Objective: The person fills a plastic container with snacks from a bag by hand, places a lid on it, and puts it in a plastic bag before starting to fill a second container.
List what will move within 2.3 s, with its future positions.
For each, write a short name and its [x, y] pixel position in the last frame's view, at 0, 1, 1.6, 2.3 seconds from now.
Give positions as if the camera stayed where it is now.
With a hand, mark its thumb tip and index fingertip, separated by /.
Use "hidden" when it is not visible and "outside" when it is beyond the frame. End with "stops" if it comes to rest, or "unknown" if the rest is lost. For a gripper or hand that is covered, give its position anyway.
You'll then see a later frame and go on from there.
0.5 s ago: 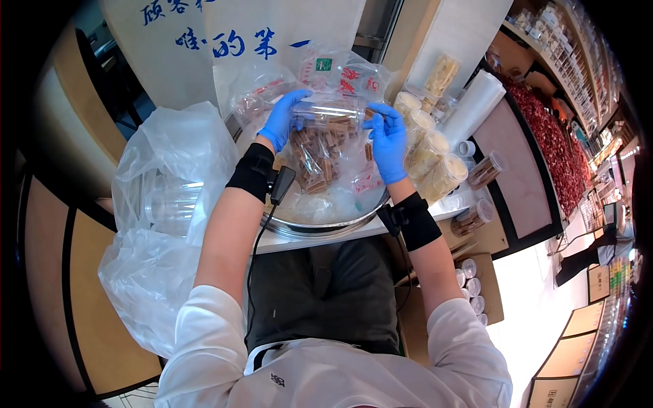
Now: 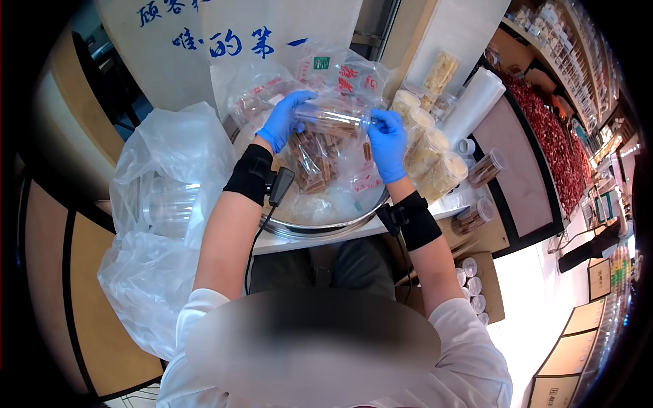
clear plastic jar: [332, 115] [326, 112] [274, 101] [309, 104]
bunch of brown snack sticks: [326, 124] [321, 119] [274, 102] [307, 115]
left hand: [301, 93]/[316, 94] [308, 92]/[310, 84] [262, 85]/[279, 83] [290, 84]/[292, 74]
right hand: [365, 120]/[369, 113] [367, 115]/[342, 123] [369, 113]/[360, 115] [348, 153]/[350, 142]

